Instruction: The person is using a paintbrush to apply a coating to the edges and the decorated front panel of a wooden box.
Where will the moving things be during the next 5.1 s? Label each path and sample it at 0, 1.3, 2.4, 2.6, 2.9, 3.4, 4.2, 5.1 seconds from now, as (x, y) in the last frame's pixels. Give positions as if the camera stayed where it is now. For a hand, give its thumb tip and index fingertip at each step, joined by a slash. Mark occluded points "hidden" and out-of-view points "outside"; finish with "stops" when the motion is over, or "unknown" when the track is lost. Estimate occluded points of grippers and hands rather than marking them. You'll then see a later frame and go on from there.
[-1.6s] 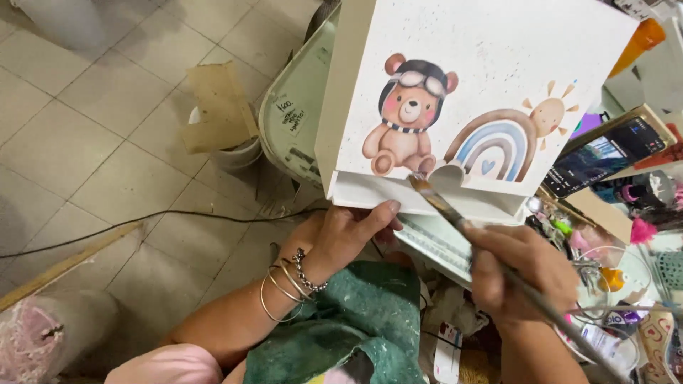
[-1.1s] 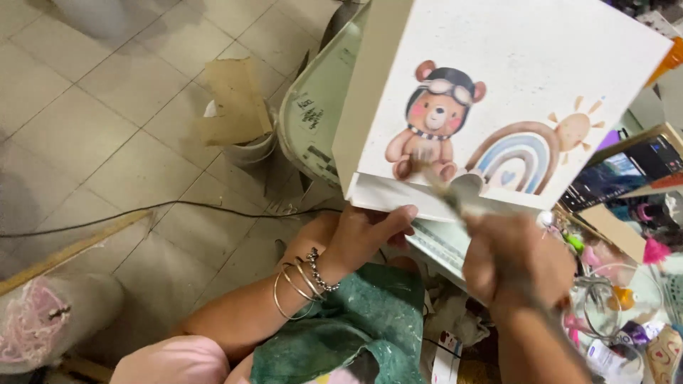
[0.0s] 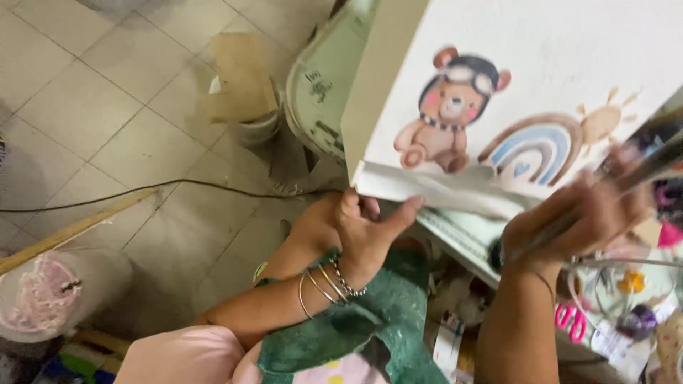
long-handled flat paintbrush: (603, 194) (608, 203) outside outside outside (660, 119) (522, 187) (661, 109)
white wooden box with bear and rainbow design: (502, 107) (514, 124) (514, 81) (508, 91) (501, 93) (509, 77) stops
left hand: (415, 203)/(383, 201) (424, 226)/(434, 201) (420, 219)/(432, 204) (421, 224)/(430, 205) (411, 220)/(431, 206) (417, 213)/(435, 199) (427, 219)/(439, 194) (425, 210)/(445, 190)
right hand: (585, 190)/(590, 184) (600, 198)/(647, 181) outside outside outside (674, 57)/(657, 55) (495, 112)/(493, 119) (636, 99)/(633, 109)

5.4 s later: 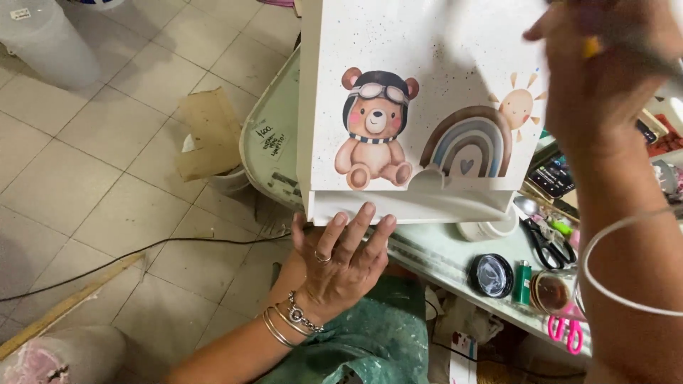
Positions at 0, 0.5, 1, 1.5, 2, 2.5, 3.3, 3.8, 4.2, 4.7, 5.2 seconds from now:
long-handled flat paintbrush: (614, 34) (554, 132) (533, 178) (538, 22) (495, 252) (481, 257) (587, 280) (542, 227) (547, 233) (640, 209) outside
white wooden box with bear and rainbow design: (427, 96) (424, 96) (420, 100) (418, 100) (416, 96) (417, 101) (422, 124) (408, 137) (414, 112) (427, 102) (419, 93)
left hand: (383, 239)/(390, 219) (382, 235)/(394, 215) (385, 237)/(395, 217) (389, 238)/(396, 219) (385, 232)/(395, 214) (382, 235)/(395, 218) (379, 225)/(391, 220) (374, 225)/(389, 216) (378, 234)/(389, 220) stops
right hand: (561, 9)/(553, 40) (531, 124)/(520, 129) (501, 115)/(508, 146) (530, 34)/(527, 41) (466, 215)/(463, 237) (445, 201)/(460, 235) (578, 274)/(580, 260) (520, 216)/(522, 214) (527, 220)/(529, 218) (612, 166)/(615, 169) (681, 112)/(678, 111)

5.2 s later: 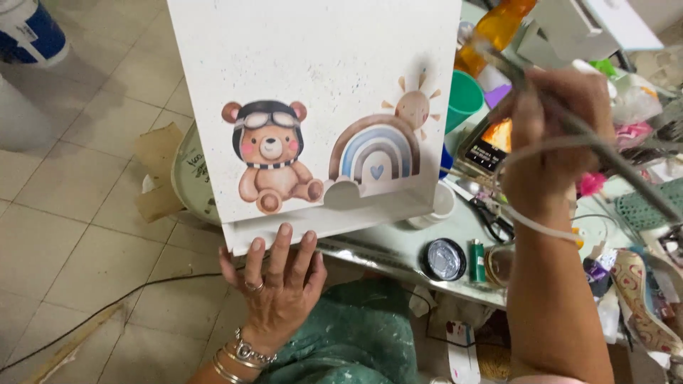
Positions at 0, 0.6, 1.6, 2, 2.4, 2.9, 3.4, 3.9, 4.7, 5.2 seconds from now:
long-handled flat paintbrush: (576, 128) (534, 231) (510, 238) (544, 51) (524, 209) (581, 49) (531, 221) (500, 58) (494, 16) (474, 208)
white wooden box with bear and rainbow design: (322, 107) (317, 114) (325, 121) (321, 114) (321, 115) (321, 113) (326, 111) stops
right hand: (533, 91)/(526, 92) (482, 204)/(471, 204) (467, 214)/(458, 219) (511, 35)/(506, 35) (483, 170)/(475, 178) (539, 31)/(533, 33) (494, 205)/(485, 204) (462, 30)/(452, 39) (452, 10)/(447, 10) (448, 194)/(445, 209)

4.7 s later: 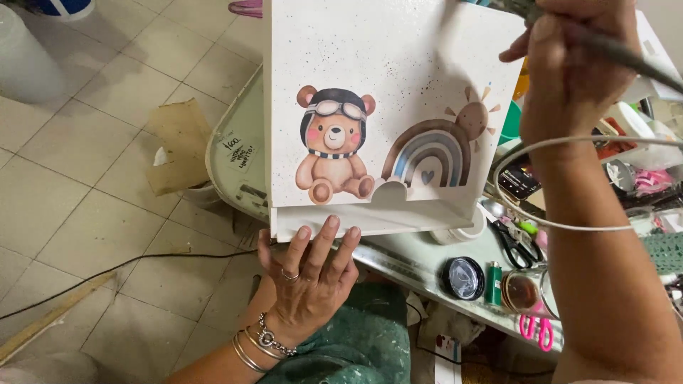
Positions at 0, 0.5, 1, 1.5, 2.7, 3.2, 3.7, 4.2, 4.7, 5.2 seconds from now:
long-handled flat paintbrush: (592, 38) (527, 228) (568, 141) (619, 110) (519, 230) (555, 174) (526, 208) (541, 66) (556, 87) (535, 156)
white wooden box with bear and rainbow design: (384, 110) (385, 110) (385, 115) (379, 122) (370, 133) (388, 111) (393, 110) (386, 106) stops
right hand: (548, 26)/(542, 25) (500, 211)/(495, 226) (532, 104)/(523, 116) (592, 95)/(588, 102) (494, 218)/(497, 217) (527, 139)/(521, 143) (487, 198)/(476, 200) (510, 42)/(501, 45) (522, 79)/(516, 93) (504, 104)/(502, 132)

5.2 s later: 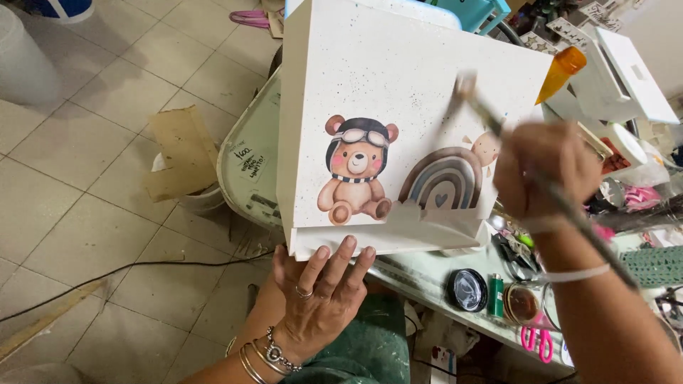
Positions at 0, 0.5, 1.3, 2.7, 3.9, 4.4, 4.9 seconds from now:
long-handled flat paintbrush: (550, 183) (566, 89) (589, 128) (472, 275) (538, 247) (529, 298) (534, 302)
white wooden box with bear and rainbow design: (402, 130) (402, 127) (406, 129) (375, 133) (407, 142) (400, 147) (394, 148)
left hand: (357, 269)/(370, 249) (360, 272)/(371, 250) (351, 267)/(369, 249) (360, 288)/(370, 266) (356, 262)/(373, 247) stops
right hand: (519, 133)/(517, 160) (529, 66)/(524, 79) (559, 101)/(550, 104) (456, 280)/(467, 268) (519, 229)/(508, 232) (489, 268)/(493, 264) (505, 265)/(508, 270)

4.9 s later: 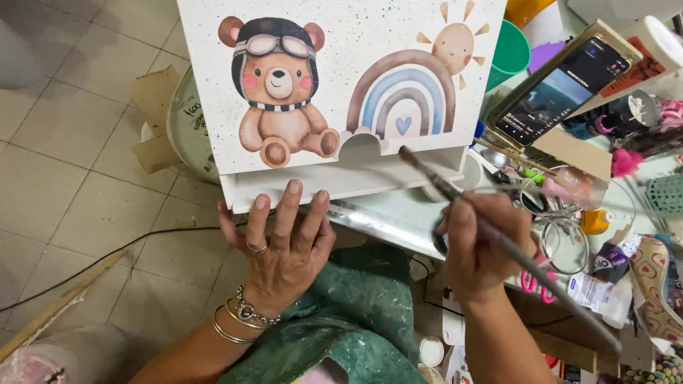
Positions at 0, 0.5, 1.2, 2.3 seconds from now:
long-handled flat paintbrush: (507, 245) (597, 154) (414, 273) (458, 260)
white wooden box with bear and rainbow design: (341, 77) (346, 68) (352, 75) (331, 147)
left hand: (318, 214)/(322, 197) (319, 216)/(324, 199) (333, 227)/(317, 199) (322, 234)/(317, 231)
right hand: (475, 205)/(478, 210) (554, 112)/(551, 118) (379, 237)/(371, 230) (428, 251)/(457, 232)

